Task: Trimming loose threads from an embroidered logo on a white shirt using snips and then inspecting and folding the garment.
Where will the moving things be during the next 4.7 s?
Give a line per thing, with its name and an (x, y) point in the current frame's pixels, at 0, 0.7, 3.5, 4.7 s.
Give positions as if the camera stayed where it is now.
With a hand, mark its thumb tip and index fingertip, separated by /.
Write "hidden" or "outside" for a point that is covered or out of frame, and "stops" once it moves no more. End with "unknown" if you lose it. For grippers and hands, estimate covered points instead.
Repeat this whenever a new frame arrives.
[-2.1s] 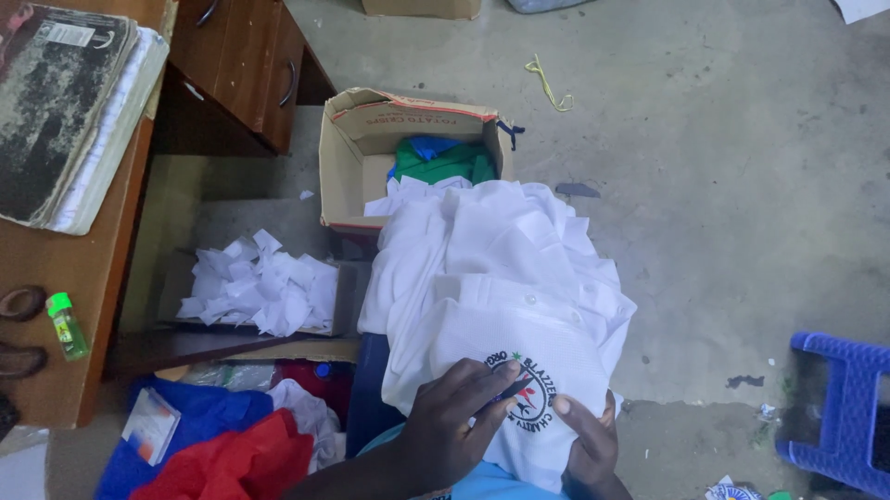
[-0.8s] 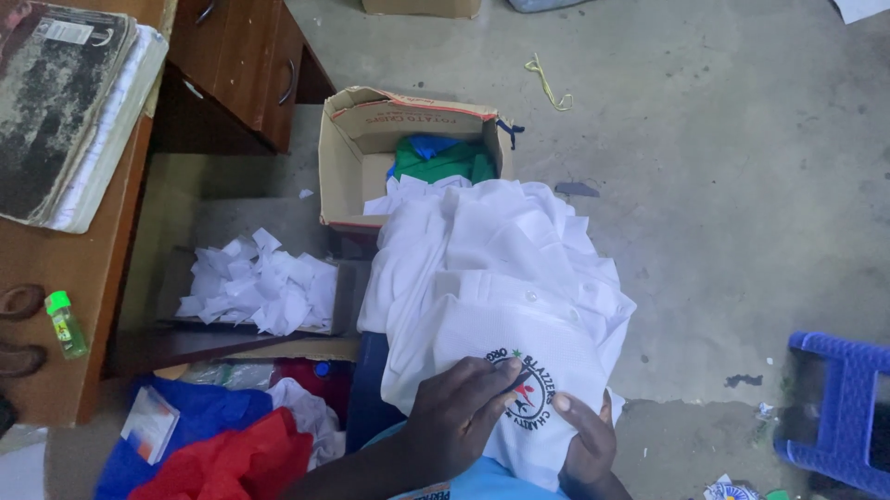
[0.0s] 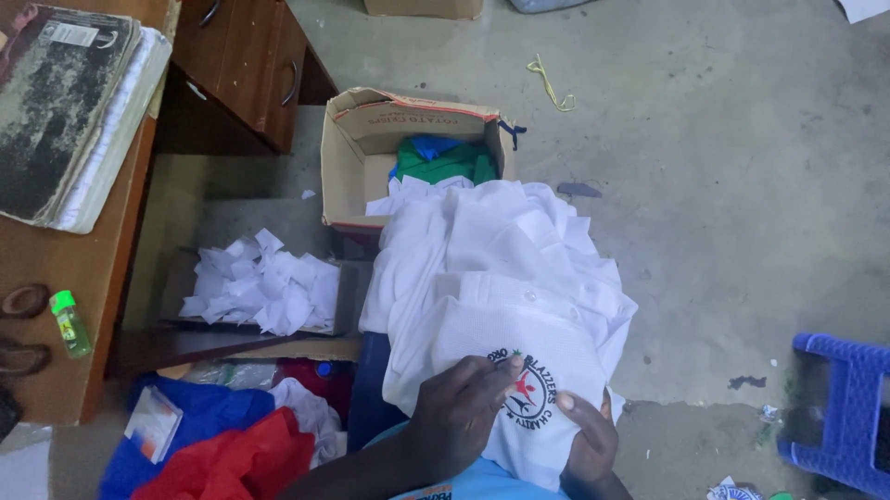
purple-handled thread snips: (501, 392) hidden (448, 362) (446, 364)
left hand: (505, 395)/(519, 364) (486, 464)/(525, 447) (457, 383)/(467, 350) (457, 382)/(467, 352)
right hand: (568, 408)/(568, 367) (578, 380)/(552, 359) unknown

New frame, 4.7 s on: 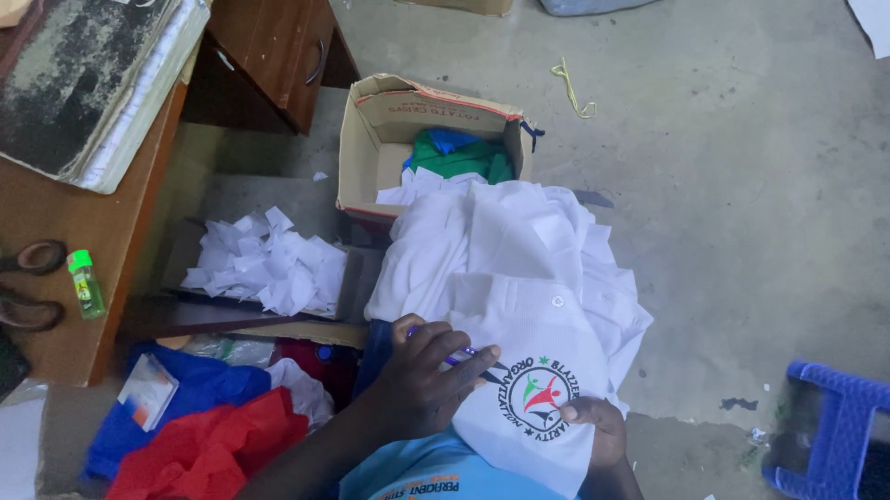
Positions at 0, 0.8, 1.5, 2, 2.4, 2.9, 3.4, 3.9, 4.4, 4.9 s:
purple-handled thread snips: (470, 364) (472, 364) (473, 363) (478, 361) (482, 360) (481, 360) (475, 357) (494, 394) (494, 392) (500, 391)
left hand: (479, 383)/(493, 354) (479, 383)/(493, 356) (478, 382)/(494, 354) (483, 382)/(500, 357) (486, 376)/(502, 357) (483, 378)/(505, 364) (484, 379)/(498, 350) (502, 410)/(503, 376) (504, 406)/(503, 377) (508, 406)/(510, 377)
right hand: (573, 419)/(532, 377) (574, 419)/(534, 377) (573, 419)/(533, 378) (576, 415)/(541, 395) (575, 411)/(540, 393) (574, 413)/(544, 395) (569, 399)/(544, 383) (571, 399)/(563, 382) (576, 388)/(565, 380) (579, 389)/(572, 377)

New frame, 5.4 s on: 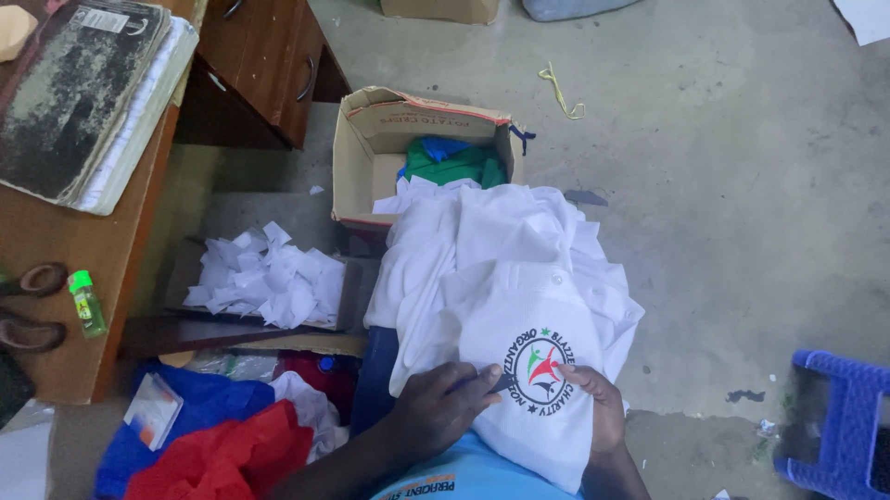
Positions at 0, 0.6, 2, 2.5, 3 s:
white shirt with embroidered logo: (530, 351) (530, 350) (535, 353) (532, 345) (534, 327)
purple-handled thread snips: (483, 385) (475, 391) (489, 388) (501, 390) (512, 391)
left hand: (493, 400)/(494, 370) (495, 410)/(493, 361) (490, 406)/(501, 372) (490, 411)/(499, 351) (513, 383)/(535, 358)
right hand: (571, 388)/(564, 374) (570, 383)/(557, 370) (576, 378)/(557, 370) (574, 370)/(547, 355) (580, 372)/(564, 359)

